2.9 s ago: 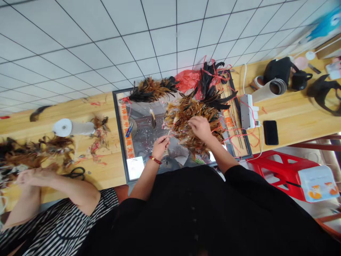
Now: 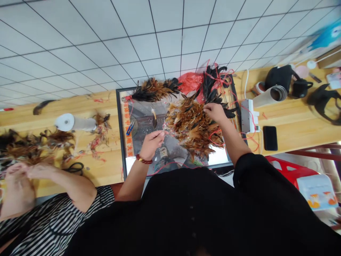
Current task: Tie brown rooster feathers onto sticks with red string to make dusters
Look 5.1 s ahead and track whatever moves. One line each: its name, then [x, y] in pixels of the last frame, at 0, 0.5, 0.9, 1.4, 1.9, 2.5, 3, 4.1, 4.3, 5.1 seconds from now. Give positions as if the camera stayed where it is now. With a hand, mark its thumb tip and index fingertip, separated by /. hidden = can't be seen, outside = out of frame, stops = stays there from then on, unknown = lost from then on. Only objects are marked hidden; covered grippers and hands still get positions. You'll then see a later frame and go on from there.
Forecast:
thin wooden stick: [160, 137] [159, 135] [164, 126] [172, 128] [167, 129] [172, 130] [180, 133] [174, 148] [175, 145] [167, 140]
red string: [165, 164] [163, 161] [166, 159] [167, 158] [168, 158] hidden hidden hidden [163, 161] [172, 159]
black feather bunch: [224, 107] [224, 107] [224, 107] [224, 107] [221, 105] [209, 105] [195, 102] [173, 107] [173, 100] [151, 95]
black feather bunch: [212, 80] [212, 80] [212, 80] [212, 80] [212, 80] [212, 80] [212, 80] [212, 80] [212, 80] [219, 71]
left hand: [166, 134]/[167, 134] [166, 131]/[168, 133] [169, 121]/[171, 122] [183, 124]/[182, 129] [172, 125]/[174, 127] [179, 128]/[180, 128] [189, 131]/[186, 136] [180, 132]/[180, 136] [180, 127]/[178, 131] [169, 121]/[166, 127]
right hand: [205, 110]/[202, 110] [196, 99]/[195, 96] [201, 90]/[195, 91] [191, 107]/[190, 104] [207, 115]/[205, 115] [204, 113]/[199, 113] [186, 127]/[181, 129] [175, 124]/[179, 133] [175, 121]/[179, 127] [212, 81]/[214, 85]

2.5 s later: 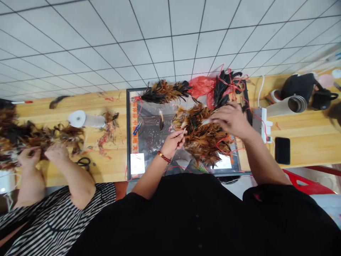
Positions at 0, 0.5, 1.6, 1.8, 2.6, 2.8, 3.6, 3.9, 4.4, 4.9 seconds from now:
thin wooden stick: [180, 136] [188, 140] [181, 155] [182, 152] [174, 146] [178, 145] [186, 150] [189, 150] [184, 148] [182, 143]
red string: hidden hidden hidden [169, 168] [179, 166] [175, 168] hidden hidden [179, 165] [173, 165]
black feather bunch: [221, 114] [207, 111] [184, 114] [184, 107] [163, 101] [163, 97] [182, 104] [192, 103] [176, 103] [174, 99]
black feather bunch: [225, 85] [225, 85] [225, 85] [225, 85] [233, 77] [233, 79] [195, 99] hidden hidden hidden
small black feather tuft: hidden hidden hidden hidden [219, 86] [219, 86] [219, 86] [219, 86] [218, 87] [208, 93]
left hand: [187, 135]/[188, 134] [198, 138]/[194, 143] [188, 140]/[187, 142] [189, 134]/[186, 138] [177, 127]/[175, 132] [180, 122]/[177, 127] [191, 127]/[187, 135] [194, 130]/[193, 135] [185, 128]/[180, 135] [181, 121]/[182, 125]
right hand: [215, 121]/[209, 120] [194, 134]/[189, 136] [185, 131]/[187, 140] [184, 128]/[187, 134] [224, 86]/[226, 91] [221, 84]/[226, 92] [187, 126]/[187, 123] [188, 127]/[190, 130] [212, 96]/[217, 95] [200, 103]/[205, 108]

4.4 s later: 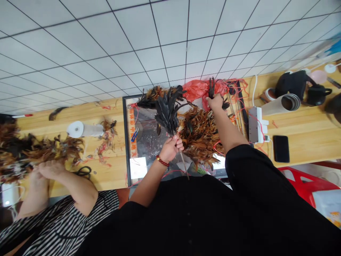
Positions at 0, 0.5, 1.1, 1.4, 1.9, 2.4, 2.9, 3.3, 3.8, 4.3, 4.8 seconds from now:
thin wooden stick: [181, 154] [178, 148] [179, 152] [178, 153] [176, 152] [181, 153] [177, 155] [179, 157] [179, 154] [168, 158] [156, 160]
red string: [176, 171] [170, 171] hidden hidden hidden [172, 172] hidden hidden hidden [164, 174] [156, 176]
black feather bunch: [168, 111] [168, 106] [178, 109] [172, 111] [168, 109] [176, 107] [175, 111] [180, 112] [174, 111] [145, 121] [123, 132]
small black feather tuft: [212, 90] [200, 99] [183, 112] hidden hidden hidden hidden hidden hidden hidden hidden
dark brown-black feather tuft: [225, 105] [225, 105] [225, 105] [221, 102] [226, 97] [196, 113] [180, 120] hidden hidden hidden hidden
left hand: [180, 133]/[176, 141] [176, 126]/[178, 130] [185, 133]/[186, 137] [182, 133]/[181, 138] [178, 132]/[178, 136] [184, 131]/[185, 136] [186, 135]/[184, 140] [180, 135]/[181, 145] [184, 137]/[181, 139] [163, 139]/[163, 142] [143, 141]/[144, 145]
right hand: [207, 99]/[212, 97] [194, 108]/[199, 112] [177, 129]/[185, 129] [209, 105]/[209, 108] [219, 98]/[222, 100] [190, 121]/[193, 122] [180, 129]/[185, 129] [182, 141]/[180, 139] [172, 132]/[176, 137] [165, 126]/[166, 125] [180, 108]/[178, 107]

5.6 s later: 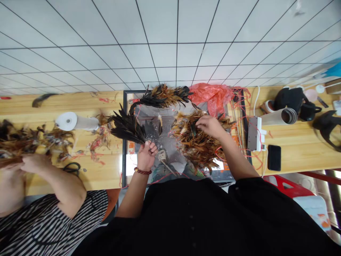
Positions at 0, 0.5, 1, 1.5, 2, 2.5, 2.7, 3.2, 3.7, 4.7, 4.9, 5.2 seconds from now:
thin wooden stick: [161, 161] [161, 164] [169, 162] [179, 161] [181, 162] [187, 164] [187, 162] [186, 160] [190, 160] [188, 165] [188, 165] [182, 155]
red string: [163, 177] [162, 180] [166, 181] [170, 182] [169, 184] hidden hidden hidden hidden hidden hidden hidden
black feather bunch: [129, 127] [132, 129] [157, 120] [178, 114] [182, 108] [195, 109] [202, 106] [194, 108] [191, 105] [186, 113] [185, 120] [160, 114]
brown feather bunch: hidden [197, 148] [198, 147] [189, 133] [179, 127] [189, 128] [197, 125] [206, 127] [194, 122] [187, 126] [186, 134] [170, 118]
left hand: [150, 139]/[150, 143] [153, 141]/[151, 147] [171, 142]/[167, 144] [179, 132]/[180, 140] [189, 144]/[186, 145] [197, 152]/[191, 152] [200, 152]/[196, 150] [198, 143]/[193, 142] [196, 144]/[194, 143] [196, 145]/[189, 149] [196, 148]/[191, 150] [179, 131]/[175, 138]
right hand: [200, 126]/[195, 127] [194, 152]/[190, 153] [198, 152]/[193, 149] [193, 134]/[190, 139] [193, 121]/[189, 110] [187, 145]/[182, 139] [188, 137]/[184, 137] [188, 135]/[181, 138] [180, 135]/[181, 139] [179, 131]/[179, 131] [177, 136]/[179, 133] [184, 131]/[182, 128]

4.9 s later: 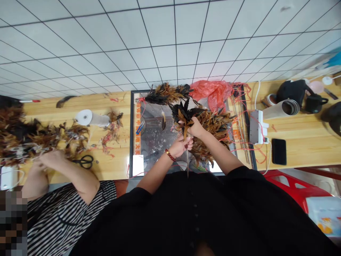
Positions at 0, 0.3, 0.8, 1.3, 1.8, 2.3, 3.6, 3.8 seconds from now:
thin wooden stick: [188, 152] [182, 144] [174, 136] [177, 146] [182, 155] [182, 148] [176, 150] [169, 149]
black feather bunch: [184, 112] [161, 106] [147, 101] [159, 107] [198, 112] [192, 102] [181, 102] [159, 107]
brown feather bunch: [185, 124] [170, 110] [160, 102] [166, 113] [196, 124] [190, 114] [176, 112] [159, 118]
left hand: [195, 136]/[191, 140] [179, 121]/[175, 128] [165, 113]/[165, 119] [173, 123]/[169, 130] [193, 137]/[189, 140] [192, 130]/[187, 133] [184, 134]/[178, 136] [168, 130]/[166, 134]
right hand: [177, 127]/[179, 124] [183, 121]/[182, 120] [180, 145]/[180, 149] [180, 154]/[181, 158] [190, 136]/[189, 135] [177, 121]/[176, 128] [167, 117]/[166, 124] [170, 117]/[171, 116]

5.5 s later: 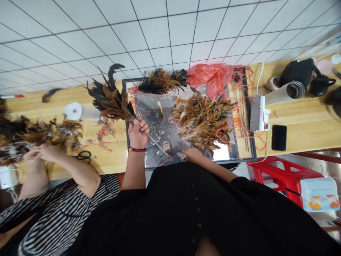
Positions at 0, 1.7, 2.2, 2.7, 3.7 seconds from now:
thin wooden stick: [153, 140] [155, 151] [172, 162] [168, 153] [167, 139]
red string: [165, 161] [181, 151] [188, 149] [182, 134] [197, 147]
black feather bunch: [111, 98] [205, 125] [194, 118] [172, 104] [180, 102]
brown feather bunch: [117, 105] hidden hidden hidden [191, 112]
left hand: [138, 116]/[139, 121] [179, 141]/[180, 139] [183, 142]/[184, 147] [180, 127]/[178, 131] [175, 131]/[172, 129]

